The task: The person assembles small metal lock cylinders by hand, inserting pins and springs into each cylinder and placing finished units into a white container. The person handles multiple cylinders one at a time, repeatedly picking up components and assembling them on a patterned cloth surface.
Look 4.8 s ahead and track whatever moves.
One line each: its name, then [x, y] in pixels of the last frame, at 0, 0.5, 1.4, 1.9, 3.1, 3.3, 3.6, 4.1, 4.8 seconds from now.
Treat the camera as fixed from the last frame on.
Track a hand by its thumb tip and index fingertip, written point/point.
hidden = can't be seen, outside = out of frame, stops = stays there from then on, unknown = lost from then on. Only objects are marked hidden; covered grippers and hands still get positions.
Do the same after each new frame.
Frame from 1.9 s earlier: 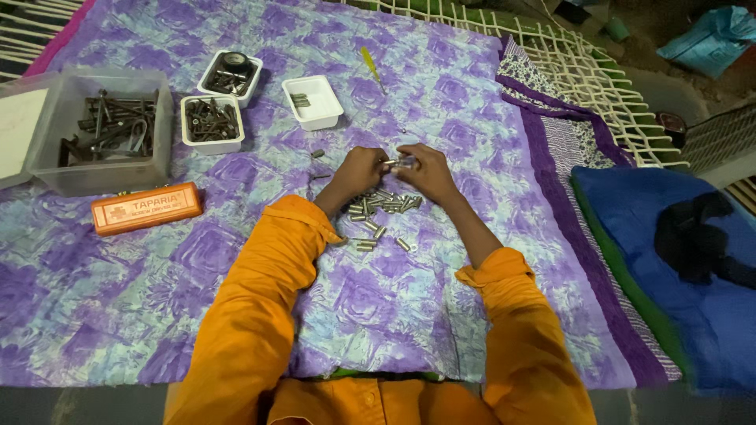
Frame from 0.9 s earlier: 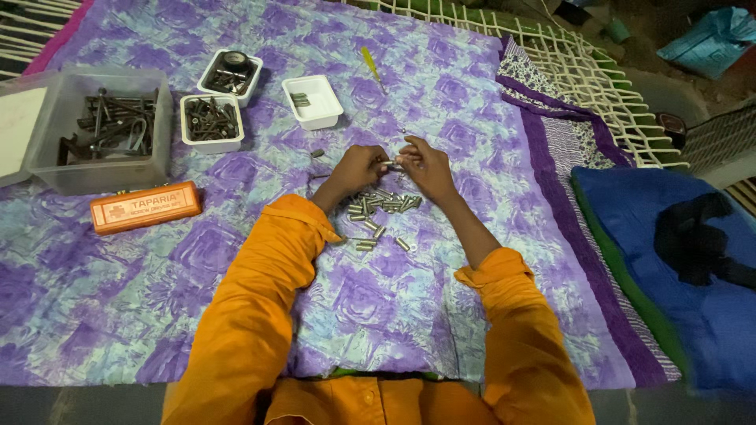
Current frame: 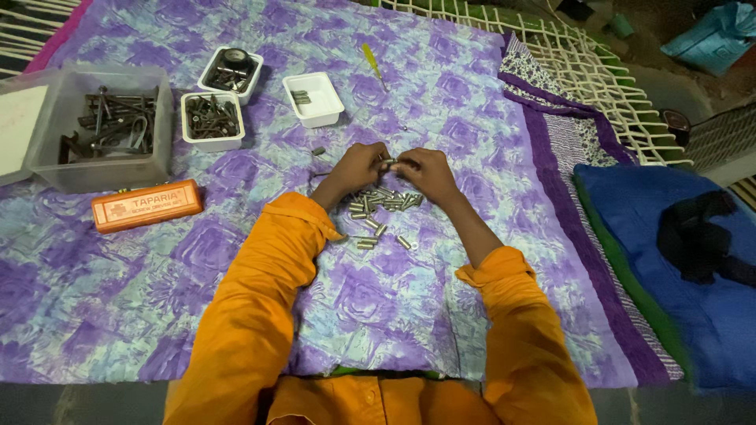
silver metal lock cylinder: [389, 162] [390, 159] [389, 161] [392, 162] [392, 160] [391, 163] [391, 162] [389, 163] [400, 143]
left hand: [384, 165]/[385, 158] [384, 165]/[385, 158] [385, 165]/[386, 158] [386, 165]/[385, 159] [386, 166]/[386, 158] [387, 167]/[387, 161] [384, 168]/[386, 160] [385, 167]/[388, 161] [393, 150]/[395, 136]
right hand: [396, 167]/[399, 157] [399, 168]/[400, 153] [400, 163]/[400, 157] [396, 164]/[403, 159] [397, 166]/[399, 160] [397, 169]/[402, 167] [398, 162]/[402, 170] [397, 165]/[403, 166] [411, 139]/[408, 155]

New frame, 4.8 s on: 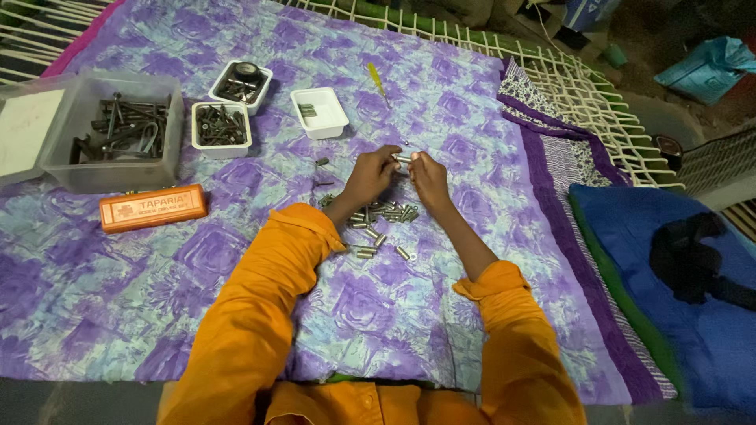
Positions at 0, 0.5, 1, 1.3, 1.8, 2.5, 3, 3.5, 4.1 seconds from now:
silver metal lock cylinder: [403, 158] [403, 163] [401, 163] [399, 162] [402, 166] [400, 164] [404, 158] [374, 129] [364, 116]
left hand: [397, 165]/[399, 152] [395, 167]/[397, 164] [393, 166]/[396, 165] [392, 166]/[395, 165] [399, 163]/[398, 170] [393, 163]/[397, 160] [398, 160]/[404, 149] [368, 131]/[373, 120] [353, 117]/[358, 109]
right hand: [414, 155]/[410, 170] [411, 158]/[415, 173] [413, 154]/[411, 165] [412, 158]/[407, 169] [407, 169]/[408, 169] [407, 162]/[404, 188] [416, 161]/[413, 161] [380, 135]/[379, 125] [365, 121]/[363, 115]

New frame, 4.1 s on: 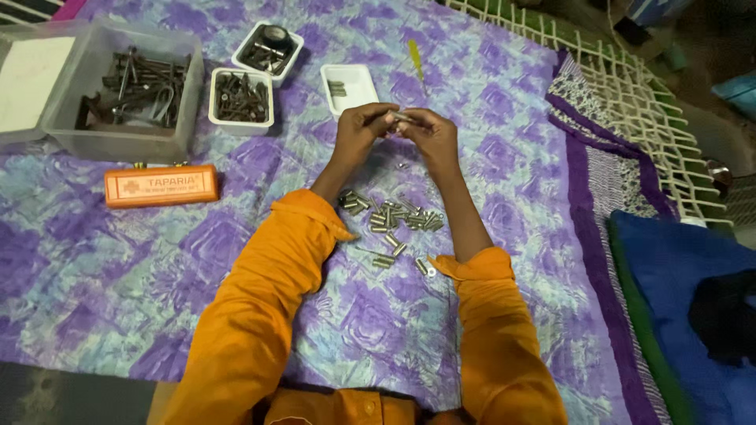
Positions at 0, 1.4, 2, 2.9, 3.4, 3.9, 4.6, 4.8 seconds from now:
silver metal lock cylinder: [400, 117] [371, 99] hidden hidden [342, 98] stops
left hand: [388, 118]/[395, 109] [333, 88]/[334, 81] [316, 92]/[313, 85] [339, 104]/[328, 93] [352, 98]/[347, 98] [407, 207]/[403, 191] [404, 214]/[409, 205] [406, 211]/[409, 204]
right hand: [402, 125]/[400, 117] [379, 102]/[379, 91] [353, 93]/[349, 92] [344, 80]/[345, 74] [420, 147]/[418, 133] [432, 232]/[422, 208] [421, 226]/[421, 213] [422, 218]/[421, 210]

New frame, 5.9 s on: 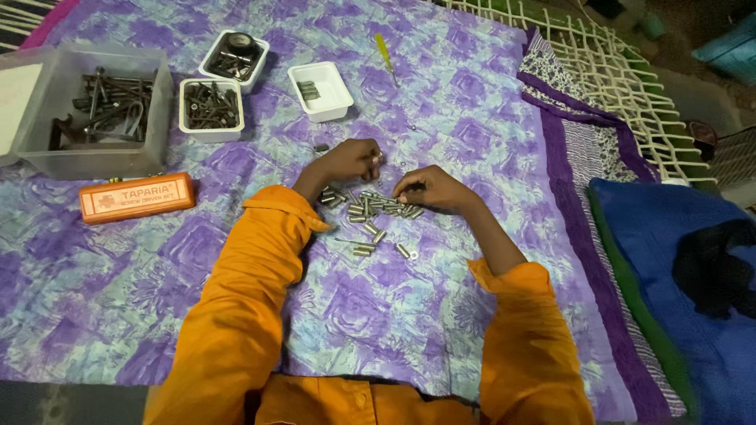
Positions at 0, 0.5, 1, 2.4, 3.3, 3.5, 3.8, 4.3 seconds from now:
thin metal pin: [378, 157] [376, 152] [376, 154] [399, 158] [402, 161] [402, 162] [408, 160] [393, 141]
small metal spring: hidden hidden [397, 199] [408, 163] [410, 161] [408, 162] [411, 161] hidden
left hand: [377, 161]/[380, 161] [378, 163]/[383, 161] [377, 164]/[382, 161] [392, 155]/[394, 150] [398, 154]/[399, 154] [397, 152]/[399, 156] [401, 155]/[408, 158] [384, 144]/[388, 143]
right hand: [401, 200]/[394, 194] [405, 189]/[401, 187] [403, 203]/[395, 197] [411, 164]/[408, 158] [413, 162]/[409, 157] [409, 168]/[406, 161] [412, 164]/[411, 156] [406, 185]/[405, 176]

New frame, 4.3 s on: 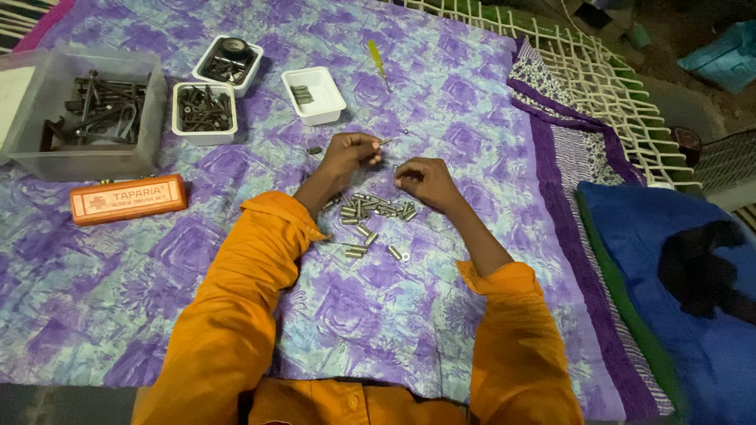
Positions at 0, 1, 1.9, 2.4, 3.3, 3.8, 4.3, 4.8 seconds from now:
thin metal pin: [384, 143] [390, 168] [391, 166] [392, 168] [389, 164] [389, 166] [390, 166] [393, 171]
silver metal lock cylinder: hidden hidden hidden [408, 213] [406, 215] [408, 213] [416, 171] [401, 170]
left hand: [376, 145]/[380, 144] [382, 168]/[385, 166] [383, 164]/[386, 166] [385, 171]/[392, 170] [378, 167]/[380, 165] [380, 168]/[381, 167] [381, 168]/[383, 165] [392, 173]/[393, 167]
right hand: [397, 185]/[396, 177] [403, 170]/[400, 166] [404, 166]/[401, 159] [395, 175]/[394, 165] [417, 225]/[409, 215] [417, 218]/[409, 207] [417, 176]/[417, 168] [408, 174]/[406, 166]

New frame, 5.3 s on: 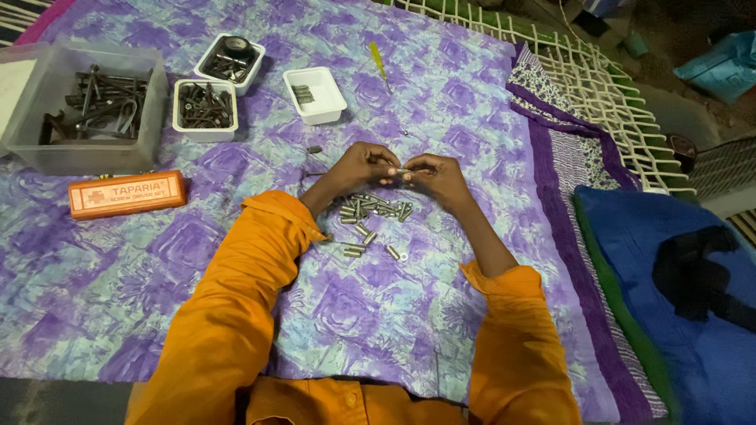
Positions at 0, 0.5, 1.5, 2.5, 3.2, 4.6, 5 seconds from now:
thin metal pin: [397, 171] [388, 143] [363, 134] [374, 145] [371, 150] hidden hidden
silver metal lock cylinder: [403, 172] hidden hidden [378, 145] [375, 150] stops
left hand: [394, 171]/[398, 167] [380, 145]/[387, 141] [356, 131]/[358, 129] [366, 150]/[371, 144] [367, 155]/[374, 153] stops
right hand: [407, 175]/[405, 168] [415, 166]/[416, 154] [364, 167]/[367, 155] [384, 148]/[384, 140] [379, 151]/[378, 143] [388, 146]/[384, 151] [383, 146]/[384, 153]

